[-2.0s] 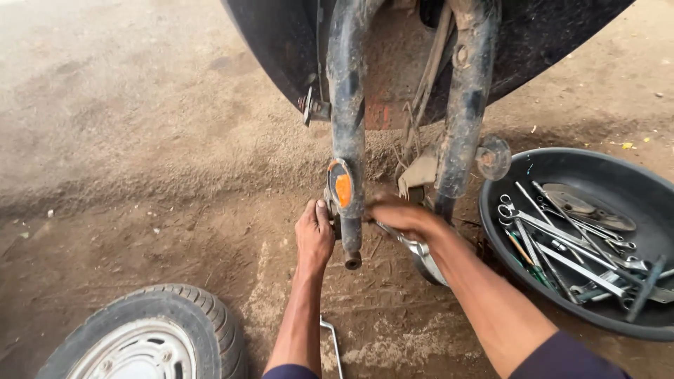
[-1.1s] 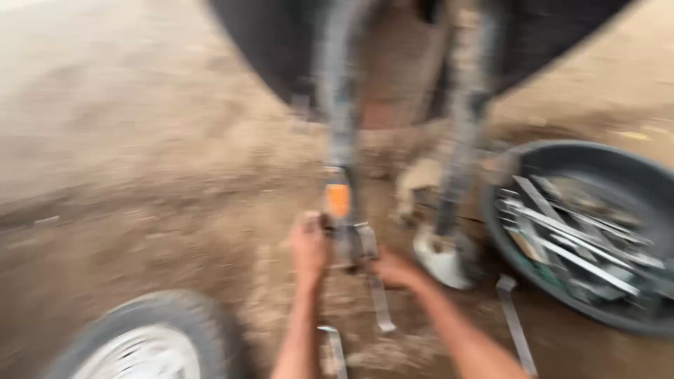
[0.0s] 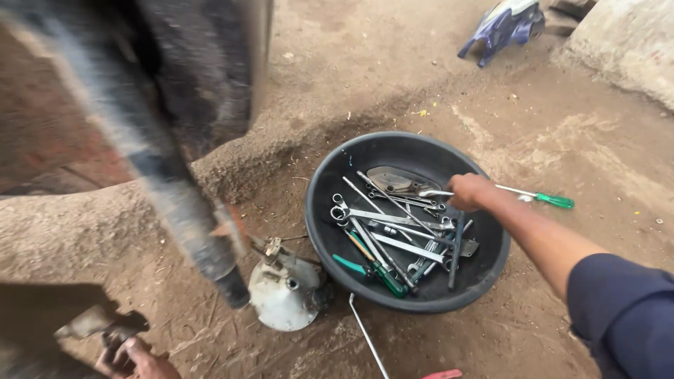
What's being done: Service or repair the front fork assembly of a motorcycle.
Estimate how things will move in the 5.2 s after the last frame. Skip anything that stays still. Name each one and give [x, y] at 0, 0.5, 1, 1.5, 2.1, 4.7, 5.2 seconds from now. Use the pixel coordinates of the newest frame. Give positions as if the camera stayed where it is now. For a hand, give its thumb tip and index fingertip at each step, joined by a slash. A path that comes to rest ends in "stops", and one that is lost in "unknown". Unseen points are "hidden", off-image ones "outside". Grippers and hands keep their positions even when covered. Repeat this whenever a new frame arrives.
silver offset ring spanner: [455, 194] [455, 182] [446, 211] [449, 172] [461, 231] [421, 167] [419, 176]
oval metal cover plate: [402, 181] [404, 159] [401, 176] [401, 176] [401, 176] [401, 176] [410, 191]
large combination spanner: [381, 217] [381, 217] [381, 217] [385, 193] [399, 211] stops
T-handle socket wrench: [400, 205] [400, 205] [403, 206] [402, 174] [399, 212] stops
right hand: [451, 206]/[446, 195] [442, 189]/[436, 173] [423, 229]/[432, 210] [430, 179]/[419, 170] [436, 262]/[421, 221] [416, 170]/[408, 163] [406, 187]/[413, 175]

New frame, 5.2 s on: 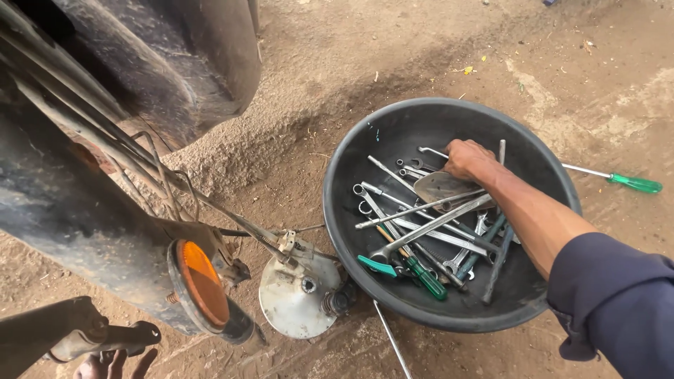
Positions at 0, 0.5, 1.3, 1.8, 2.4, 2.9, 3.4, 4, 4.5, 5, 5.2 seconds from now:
silver offset ring spanner: [455, 160] [453, 165] [423, 256] outside outside outside [388, 378] outside outside outside outside
small dark open-ended spanner: hidden hidden [379, 325] outside outside outside outside outside outside outside outside
right hand: [439, 175]/[448, 158] [446, 171]/[443, 159] outside/[395, 305] outside outside outside outside/[371, 368] [401, 355]/[398, 345] outside outside outside

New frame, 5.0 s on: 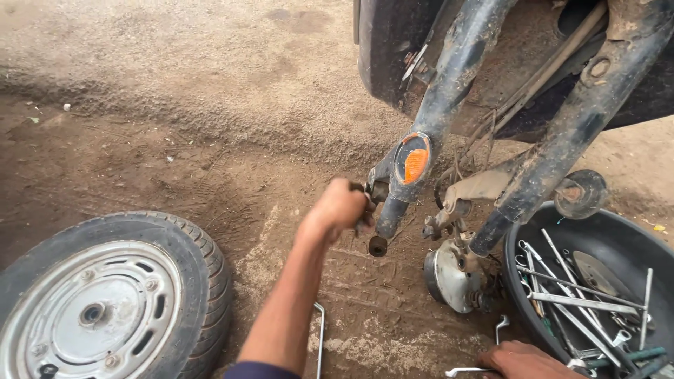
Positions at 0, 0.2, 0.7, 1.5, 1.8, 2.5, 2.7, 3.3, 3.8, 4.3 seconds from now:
silver offset ring spanner: [493, 371] [487, 361] [422, 268] [419, 262] [416, 262] [410, 263] [426, 255] [425, 256] [425, 257] [432, 256]
small dark open-ended spanner: [364, 208] [361, 217] [370, 203] [367, 228] [369, 220] [365, 199] [368, 201] [368, 210] [364, 205] [356, 225]
left hand: [362, 203]/[374, 201] [365, 211]/[364, 180] [369, 202]/[367, 183] [370, 200]/[370, 190] [379, 198]/[378, 213] [361, 203]/[367, 182] [365, 202]/[370, 182] [376, 192]/[379, 201] [363, 201]/[368, 181] [361, 201]/[367, 186]
right hand: [485, 375]/[488, 372] [489, 370]/[483, 355] [415, 255]/[424, 236] [408, 228]/[406, 215] [379, 229]/[381, 231] [398, 236]/[401, 217] [408, 222]/[405, 237] [384, 211]/[385, 227] [409, 226]/[411, 203] [418, 213]/[406, 207]

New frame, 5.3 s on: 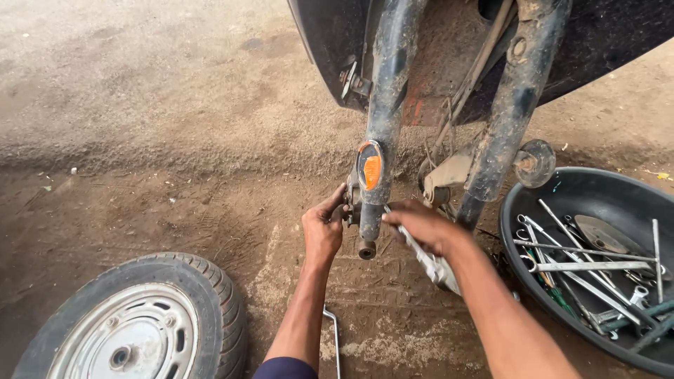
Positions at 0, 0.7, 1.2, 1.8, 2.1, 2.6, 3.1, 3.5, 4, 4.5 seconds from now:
silver offset ring spanner: [413, 244] [392, 262] [399, 259] [407, 255] [413, 242] [387, 258] [396, 253] [405, 246] stops
small dark open-ended spanner: [343, 213] [338, 225] [342, 220] [343, 209] [341, 209] [340, 229] [340, 209] stops
left hand: [341, 208]/[343, 186] [343, 197]/[344, 211] [348, 194]/[352, 199] [342, 208]/[342, 185] [343, 207]/[341, 187] [344, 196]/[346, 203] [339, 207]/[343, 187] stops
right hand: [387, 220]/[395, 206] [379, 240]/[375, 247] [367, 214]/[380, 227] [387, 223]/[389, 201] [383, 215]/[385, 222] [375, 236]/[370, 242] [383, 223]/[381, 218] [382, 218]/[391, 228] [386, 220]/[394, 231] [380, 215]/[391, 231]

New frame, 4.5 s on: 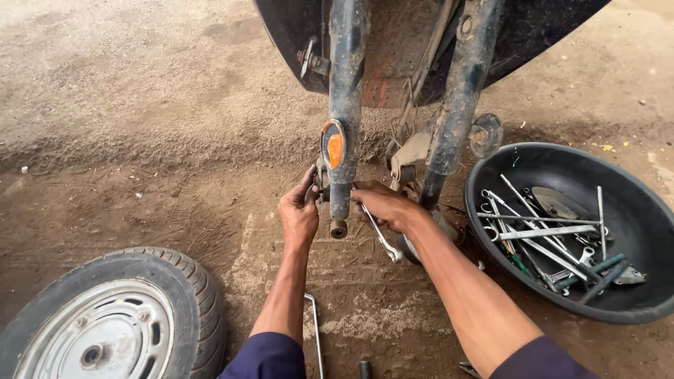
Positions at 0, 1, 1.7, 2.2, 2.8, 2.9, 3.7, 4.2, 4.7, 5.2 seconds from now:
silver offset ring spanner: [376, 227] [363, 223] [387, 206] [369, 192] [370, 255] stops
small dark open-ended spanner: [313, 192] [317, 211] [318, 200] [312, 203] [320, 212] [319, 210] [304, 217] [304, 218] [311, 219] [314, 222]
left hand: [314, 189]/[313, 167] [320, 185]/[320, 169] [316, 184]/[316, 169] [320, 169]/[325, 178] [319, 184]/[320, 176] [320, 177]/[319, 177] [307, 174]/[312, 179] [308, 167]/[313, 180] [314, 165]/[313, 178] [313, 168]/[321, 189]
right hand: [353, 197]/[364, 213] [362, 202]/[365, 187] [358, 178]/[355, 194] [357, 204]/[356, 211] [338, 177]/[344, 182] [339, 178]/[345, 180] [341, 177]/[338, 178] [340, 182]/[340, 182] [345, 174]/[344, 168] [350, 166]/[345, 167]

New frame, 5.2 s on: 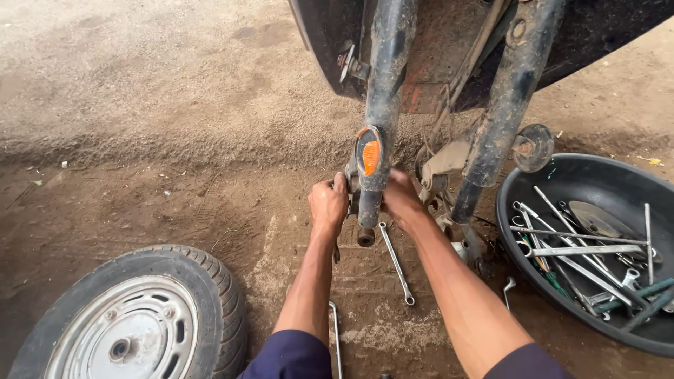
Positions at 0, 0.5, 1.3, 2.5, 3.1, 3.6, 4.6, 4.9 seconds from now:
small dark open-ended spanner: [337, 230] [336, 233] [339, 248] hidden hidden hidden [277, 312] hidden
forked suspension link arm: [354, 202] [354, 202] [349, 227] [337, 257] [319, 277] [278, 264] [277, 273] [282, 267]
round dark washer cap: hidden hidden hidden hidden [358, 265] [311, 277] [305, 321] [305, 321]
left hand: [338, 175]/[344, 196] [334, 177]/[341, 199] [338, 205]/[344, 199] [349, 279]/[338, 281] [318, 277]/[323, 293] [282, 275]/[274, 285] [275, 264]/[276, 272] [304, 273]/[295, 278]
right hand: [376, 175]/[371, 175] [362, 186]/[366, 190] [403, 215]/[392, 211] [381, 232]/[379, 241] [352, 274]/[355, 268] [302, 286]/[304, 287] [343, 288]/[336, 280] [360, 296]/[359, 293]

